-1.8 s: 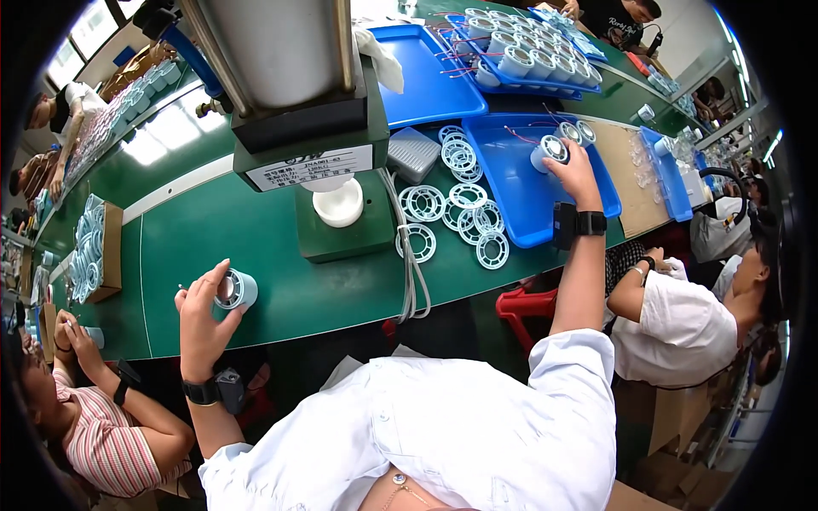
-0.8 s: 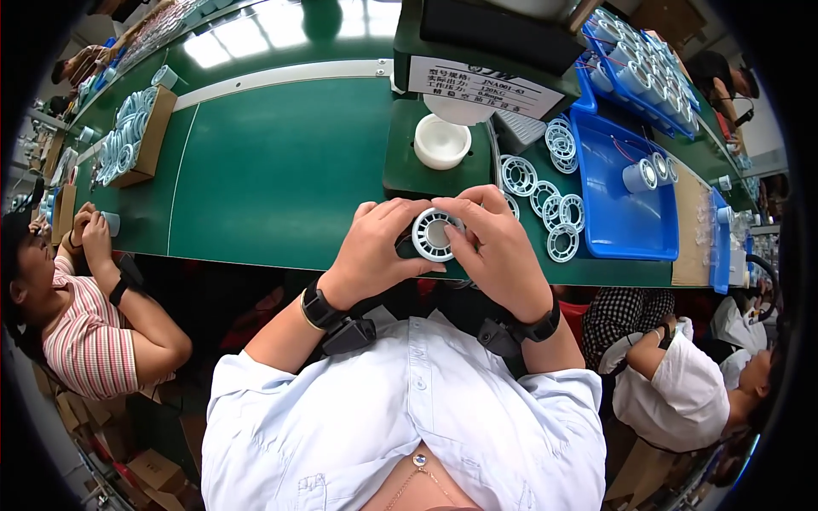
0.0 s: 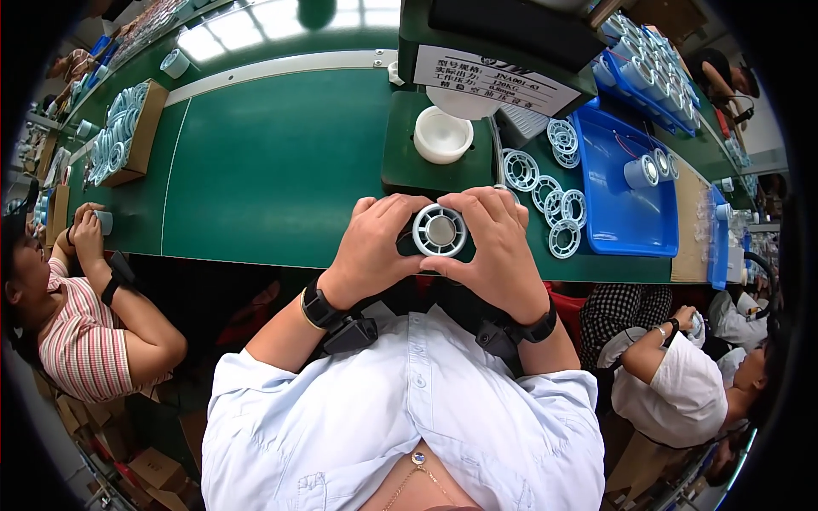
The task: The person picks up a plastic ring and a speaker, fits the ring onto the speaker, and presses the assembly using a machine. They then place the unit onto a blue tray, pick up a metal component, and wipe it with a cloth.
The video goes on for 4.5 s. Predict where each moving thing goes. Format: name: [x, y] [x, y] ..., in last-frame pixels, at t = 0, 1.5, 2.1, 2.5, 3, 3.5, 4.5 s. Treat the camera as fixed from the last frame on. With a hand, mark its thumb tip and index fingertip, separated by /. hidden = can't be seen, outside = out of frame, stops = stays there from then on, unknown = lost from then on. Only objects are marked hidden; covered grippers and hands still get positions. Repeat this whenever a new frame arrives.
light blue speaker with wires: [440, 231] [439, 121] [441, 138] [439, 136] [623, 157] [621, 137] [621, 137]
light blue spoked plastic ring: [440, 230] [439, 117] [445, 122] [445, 123] [627, 154] [627, 134] [627, 134]
left hand: [433, 258]/[429, 207] [442, 156]/[428, 96] [401, 129]/[395, 89] [345, 116]/[341, 104] [336, 122]/[334, 111] [333, 123]/[334, 110] [347, 124]/[346, 112]
right hand: [430, 263]/[447, 203] [549, 176]/[573, 136] [518, 151]/[520, 128] [464, 144]/[468, 116] [611, 167]/[634, 148] [597, 188]/[610, 163] [567, 175]/[575, 175]

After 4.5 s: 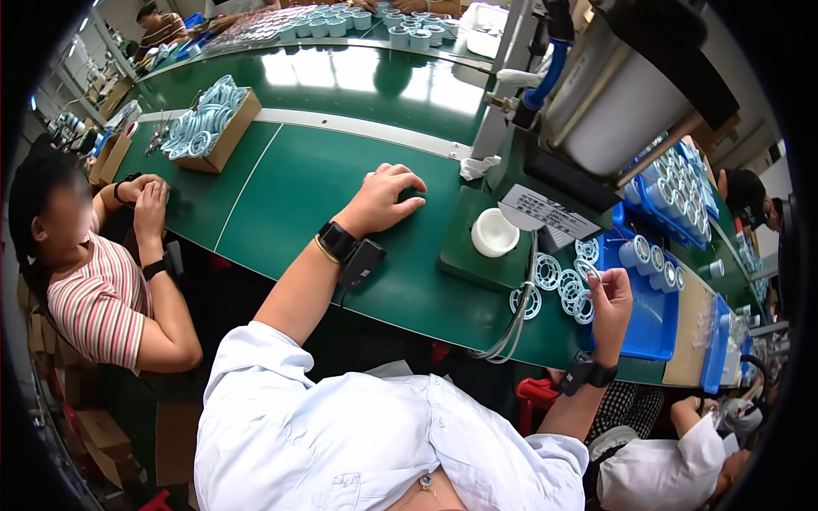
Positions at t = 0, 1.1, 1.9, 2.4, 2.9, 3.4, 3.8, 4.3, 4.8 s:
light blue speaker with wires: hidden hidden hidden hidden hidden [248, 186] [355, 246] [460, 309] [474, 314]
light blue spoked plastic ring: [587, 271] [613, 265] [622, 258] [626, 268] [626, 270] [621, 270] [621, 272] [525, 305] [474, 313]
left hand: [418, 201]/[420, 190] [428, 207]/[430, 195] [428, 211]/[429, 197] [428, 212]/[429, 198] [429, 210]/[430, 195] [264, 189]/[263, 153] [353, 265]/[354, 219] [447, 337]/[462, 287] [458, 333]/[473, 291]
right hand: [586, 283]/[593, 284] [621, 271]/[623, 262] [631, 276]/[626, 266] [630, 279]/[631, 264] [629, 276]/[633, 257] [622, 277]/[629, 257] [620, 276]/[629, 256] [512, 326]/[534, 276] [468, 342]/[481, 280]

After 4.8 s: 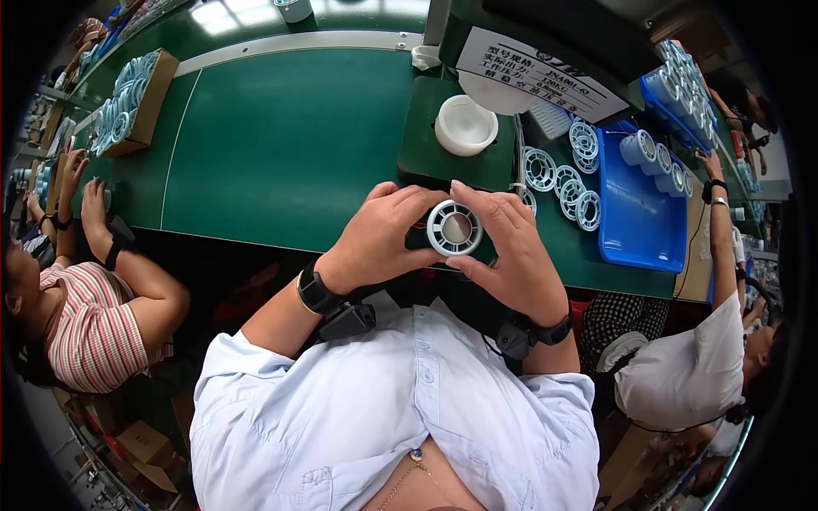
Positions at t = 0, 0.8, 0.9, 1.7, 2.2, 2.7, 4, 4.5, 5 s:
light blue speaker with wires: [454, 229] [454, 228] [454, 228] [446, 158] [460, 232] [459, 234] [470, 116] [467, 130] [465, 123]
light blue spoked plastic ring: [454, 227] [454, 227] [454, 227] [446, 156] [460, 232] [459, 233] [472, 111] stops
left hand: [439, 253]/[448, 200] [437, 254]/[449, 201] [436, 254]/[449, 200] [438, 203]/[440, 133] [442, 256]/[456, 202] [441, 257]/[456, 202] [458, 146]/[461, 93] [423, 119]/[424, 77] [355, 105]/[352, 83]
right hand: [453, 264]/[454, 187] [449, 261]/[462, 183] [450, 262]/[463, 183] [546, 230]/[589, 171] [453, 270]/[471, 197] [450, 267]/[467, 199] [570, 190]/[597, 147] [541, 148]/[546, 123] [467, 136]/[484, 88]

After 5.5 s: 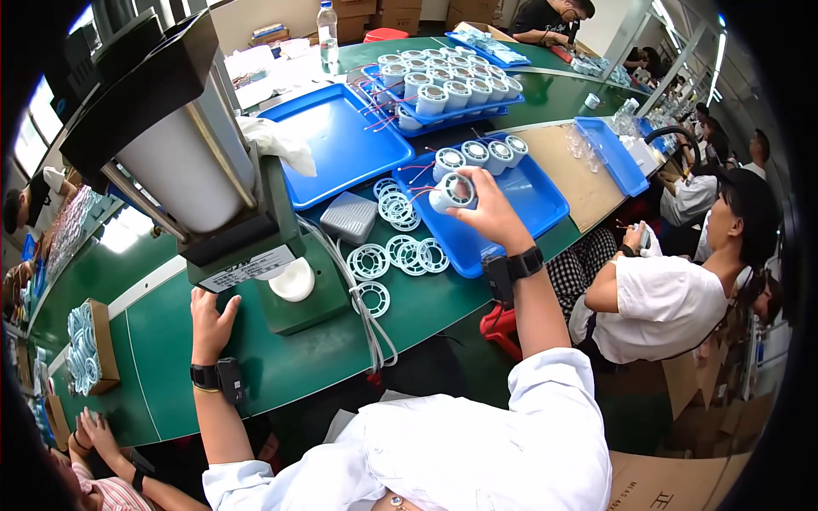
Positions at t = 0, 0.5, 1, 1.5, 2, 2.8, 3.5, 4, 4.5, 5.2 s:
light blue speaker with wires: [452, 193] [427, 177] stops
light blue speaker with wires: hidden hidden hidden [152, 363] [227, 366] [336, 342] [337, 343] [337, 344] [335, 345] [292, 268]
light blue spoked plastic ring: [458, 189] [428, 169] stops
light blue spoked plastic ring: hidden hidden hidden hidden [440, 256] [328, 330] [329, 344] [330, 345] [328, 347] [285, 264]
left hand: [232, 300]/[225, 280] [233, 303]/[225, 285] [249, 299]/[238, 279] [163, 368]/[140, 339] [230, 382]/[207, 349] [344, 368]/[313, 325] [346, 367]/[314, 330] [344, 369]/[315, 333] [343, 369]/[312, 333] [299, 289]/[270, 257]
right hand: [448, 208]/[458, 171] [432, 214]/[439, 177] [444, 222]/[439, 203] [452, 225]/[444, 210] [443, 267]/[437, 236] [349, 343]/[332, 327] [323, 377]/[316, 330] [333, 376]/[320, 323] [331, 380]/[317, 322] [400, 264]/[404, 223]

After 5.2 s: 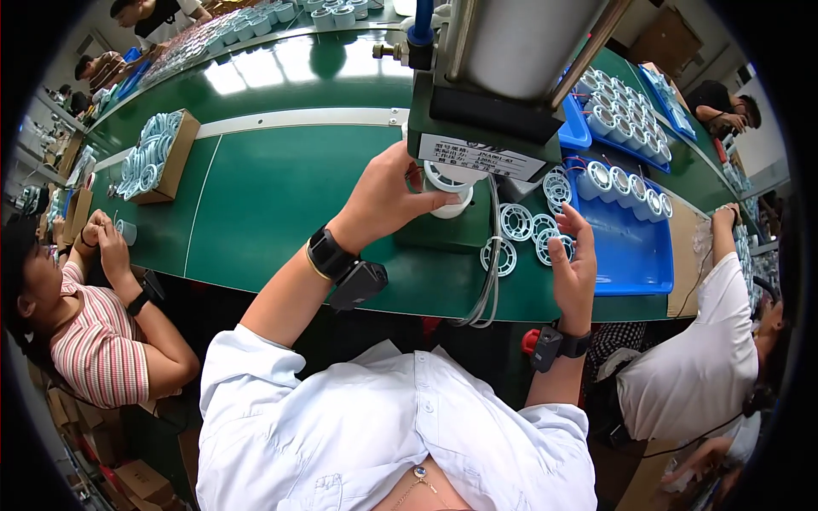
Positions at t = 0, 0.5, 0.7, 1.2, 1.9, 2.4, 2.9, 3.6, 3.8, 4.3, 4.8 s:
light blue speaker with wires: [450, 181] [456, 190] [456, 190] [486, 183] [652, 238] stops
light blue spoked plastic ring: [452, 174] [462, 180] [512, 190] [589, 211] [658, 236] stops
round metal component with prongs: hidden hidden hidden hidden hidden hidden [315, 19] [358, 158] [372, 175] [373, 181] [365, 185]
round pronged component with red wire: hidden hidden hidden hidden hidden hidden [312, 17] [364, 153] [377, 167] [377, 164] [371, 173]
left hand: [453, 203]/[440, 160] [441, 192]/[433, 150] [309, 104]/[328, 105] [295, 114]/[309, 111] [281, 111]/[304, 109] [270, 60]/[293, 51] [281, 31]/[306, 32] [377, 123]/[376, 143] [399, 147]/[389, 159] [391, 148]/[384, 143] [350, 122]/[357, 121]
right hand: [550, 238]/[566, 206] [524, 200]/[529, 181] [521, 197]/[521, 181] [477, 190]/[482, 167] [648, 231]/[664, 221] [533, 284]/[531, 277] [540, 283]/[537, 276] [533, 273]/[529, 272] stops

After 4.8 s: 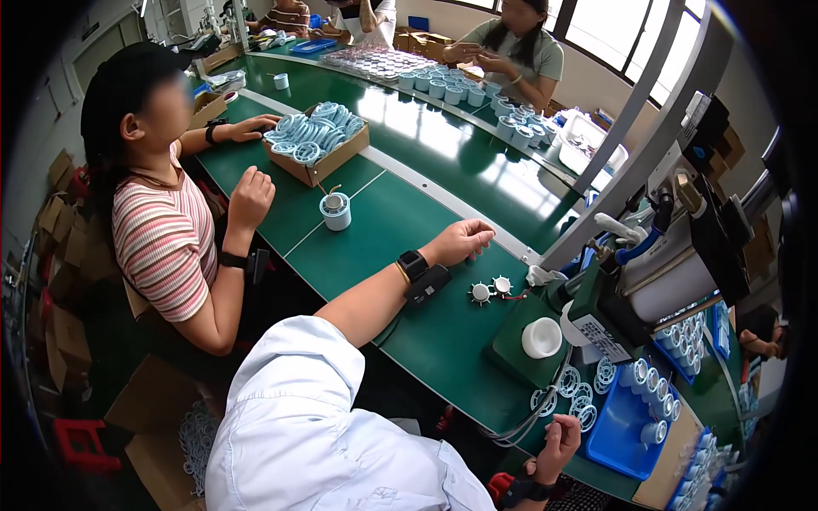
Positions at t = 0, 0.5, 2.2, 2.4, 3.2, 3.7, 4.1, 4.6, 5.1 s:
round metal component with prongs: [481, 294] [481, 294] [475, 405] [473, 415] [487, 423] [484, 423] [484, 423] [479, 424] [489, 421]
left hand: [491, 235]/[494, 236] [486, 244]/[489, 241] [456, 422]/[486, 396] [459, 433]/[484, 402] [474, 435]/[489, 404] [471, 436]/[485, 406] [473, 437]/[485, 406] [474, 414]/[477, 409] [480, 415]/[480, 409]
right hand: [552, 424]/[554, 420] [550, 424]/[549, 421] [472, 422]/[493, 400] [468, 434]/[487, 413] [489, 439]/[498, 416] [487, 435]/[497, 416] [488, 435]/[496, 415] [483, 437]/[490, 415] [509, 421]/[511, 401]

